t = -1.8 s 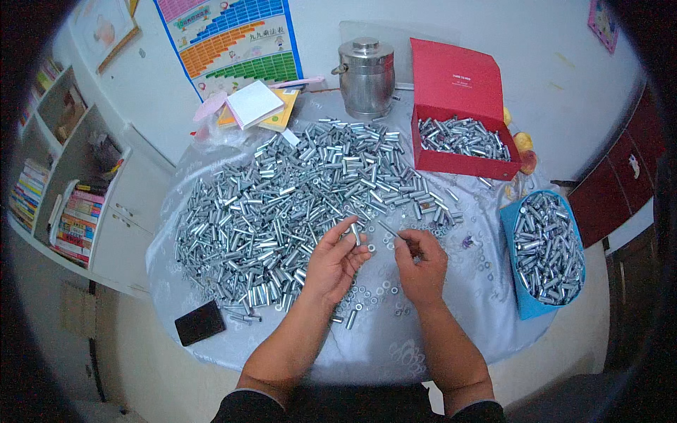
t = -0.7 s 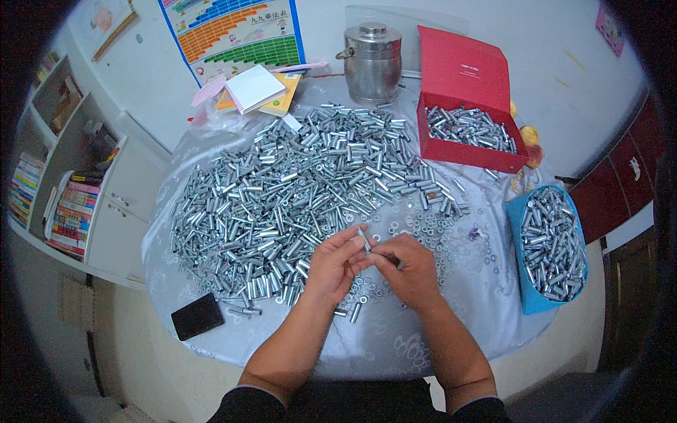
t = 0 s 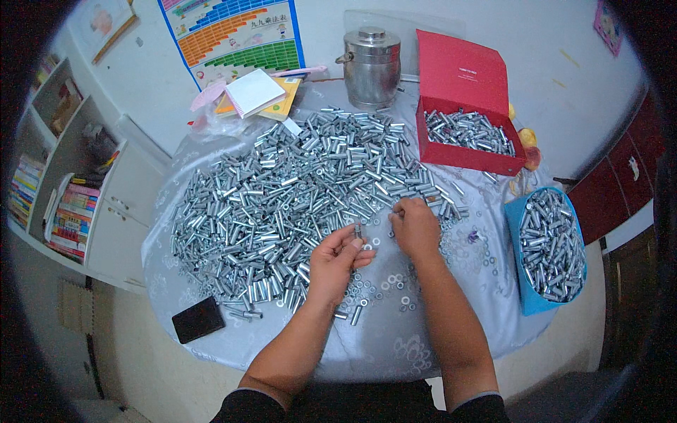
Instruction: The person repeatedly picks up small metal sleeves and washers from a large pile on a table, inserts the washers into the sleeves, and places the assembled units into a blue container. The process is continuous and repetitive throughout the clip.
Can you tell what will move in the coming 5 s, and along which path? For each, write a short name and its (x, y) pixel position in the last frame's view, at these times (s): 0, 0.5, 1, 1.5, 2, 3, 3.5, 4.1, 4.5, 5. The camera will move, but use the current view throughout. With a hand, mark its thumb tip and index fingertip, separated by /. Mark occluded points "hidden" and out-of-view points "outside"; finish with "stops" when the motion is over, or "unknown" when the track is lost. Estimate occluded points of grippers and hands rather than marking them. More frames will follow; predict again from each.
threaded steel bolt: (358, 233) (372, 246) (374, 248) (373, 245) (355, 229) (370, 237) (373, 240) (366, 236) (368, 236) (351, 230)
silver metal sleeve: (396, 240) (379, 239) (380, 243) (381, 240) (359, 227) (373, 237) (376, 240) (369, 236) (371, 236) (354, 229)
small flat metal washer: hidden hidden hidden hidden (423, 227) (388, 233) (391, 239) (383, 233) (387, 233) hidden
left hand: (357, 240)/(357, 227) (370, 251)/(374, 239) (371, 254)/(376, 242) (372, 250)/(375, 240) (346, 235)/(352, 227) (359, 241)/(364, 234) (362, 243)/(367, 235) (355, 240)/(361, 232) (355, 239)/(362, 235) (338, 230)/(347, 234)
right hand: (394, 217)/(401, 210) (392, 230)/(390, 230) (394, 236)/(391, 233) (394, 235)/(391, 231) (413, 226)/(415, 222) (393, 238)/(391, 231) (394, 234)/(393, 242) (387, 237)/(385, 229) (392, 232)/(390, 231) (394, 231)/(393, 231)

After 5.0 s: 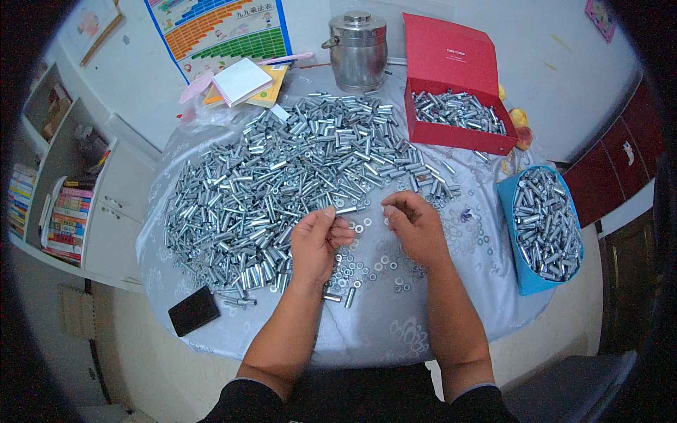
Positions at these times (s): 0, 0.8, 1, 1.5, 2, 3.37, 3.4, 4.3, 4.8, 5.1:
threaded steel bolt: (342, 211) (336, 209) (336, 210) (352, 215) stops
silver metal sleeve: (345, 210) (339, 208) (339, 209) (355, 215) stops
small steel nut: hidden (354, 241) (356, 234) (374, 212) (373, 208) (373, 211) stops
left hand: (328, 211)/(338, 216) (321, 208)/(330, 212) (322, 210)/(331, 215) (335, 215)/(343, 218) (332, 214)/(342, 221) (337, 214)/(345, 217) stops
right hand: (384, 211)/(384, 211) (354, 247)/(358, 241) (358, 240)/(362, 234) (377, 209)/(375, 212) (379, 211)/(379, 207) (379, 218)/(378, 202) (379, 219)/(377, 202) (385, 213)/(386, 199) (383, 213)/(383, 202) (377, 218)/(375, 209)

